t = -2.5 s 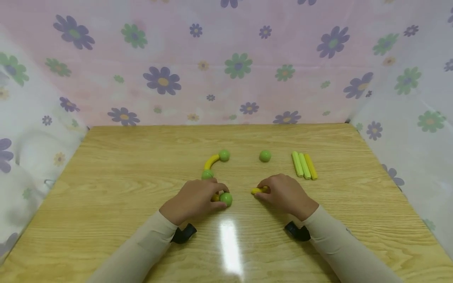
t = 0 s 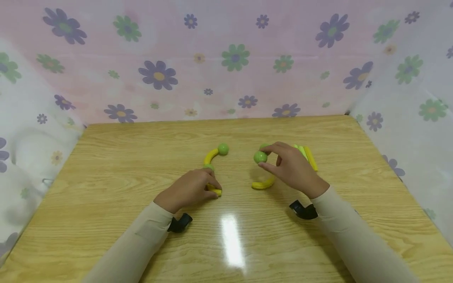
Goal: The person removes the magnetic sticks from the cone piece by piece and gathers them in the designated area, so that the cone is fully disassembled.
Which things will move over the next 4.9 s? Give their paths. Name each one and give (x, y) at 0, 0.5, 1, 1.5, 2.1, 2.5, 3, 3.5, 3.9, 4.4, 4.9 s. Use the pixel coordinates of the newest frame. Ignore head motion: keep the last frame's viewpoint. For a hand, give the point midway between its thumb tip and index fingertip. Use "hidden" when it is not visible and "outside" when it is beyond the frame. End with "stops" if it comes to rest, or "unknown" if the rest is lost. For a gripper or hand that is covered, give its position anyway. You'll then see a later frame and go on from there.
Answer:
green magnetic ball: (260, 158) (284, 148) (284, 154) (284, 154) (285, 155) stops
curved yellow magnetic stick: (213, 189) (213, 189) (214, 188) (214, 189) (212, 188) (212, 188) (215, 188) (214, 190) (221, 191) (253, 178) (261, 176)
green magnetic ball: (209, 168) (209, 168) (209, 168) (209, 168) (209, 168) (209, 170) (209, 176) stops
green magnetic ball: (223, 149) (223, 149) (223, 149) (223, 149) (223, 149) (223, 149) (214, 151) stops
left hand: (223, 197) (224, 197) (224, 196) (224, 196) (220, 173) (213, 171) (214, 178) stops
right hand: (263, 160) (289, 149) (289, 154) (290, 154) (264, 161) (226, 184) (220, 193) (221, 196) (227, 194) (259, 182) (266, 178)

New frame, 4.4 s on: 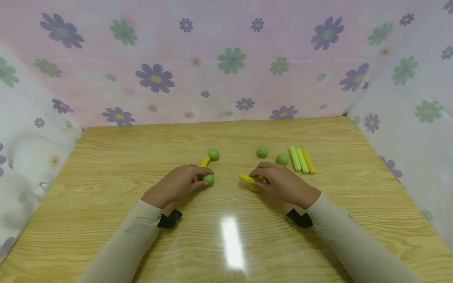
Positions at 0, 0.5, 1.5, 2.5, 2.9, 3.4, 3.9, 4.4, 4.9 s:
green magnetic ball: (208, 180) (208, 180) (208, 179) (212, 183) (213, 184) (216, 186) (244, 157) (272, 144) (275, 147)
curved yellow magnetic stick: (205, 163) (205, 163) (205, 163) (203, 173) (201, 175) (202, 182) stops
green magnetic ball: (214, 155) (214, 155) (214, 155) (207, 158) (204, 159) (200, 164) stops
right hand: (256, 184) (263, 179) (262, 184) (219, 181) (214, 186) (217, 188) (245, 157) (274, 144) (277, 148)

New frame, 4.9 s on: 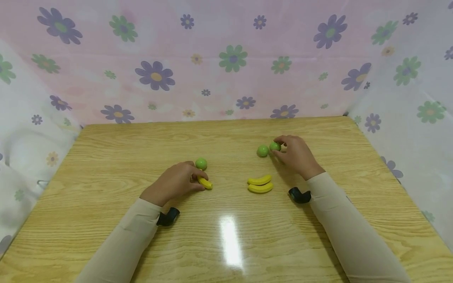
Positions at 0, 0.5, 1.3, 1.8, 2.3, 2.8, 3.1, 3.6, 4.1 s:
curved yellow magnetic stick: (203, 182) (203, 182) (209, 185) (209, 184) (207, 184) (208, 186) (213, 188) (247, 192) (260, 201)
green magnetic ball: (201, 164) (201, 164) (206, 167) (206, 167) (206, 170) (206, 173) stops
left hand: (210, 187) (210, 187) (216, 187) (213, 168) (211, 171) (212, 174) stops
right hand: (278, 147) (278, 150) (265, 151) (231, 177) (215, 195) (217, 193) (222, 193) (255, 196) (269, 204)

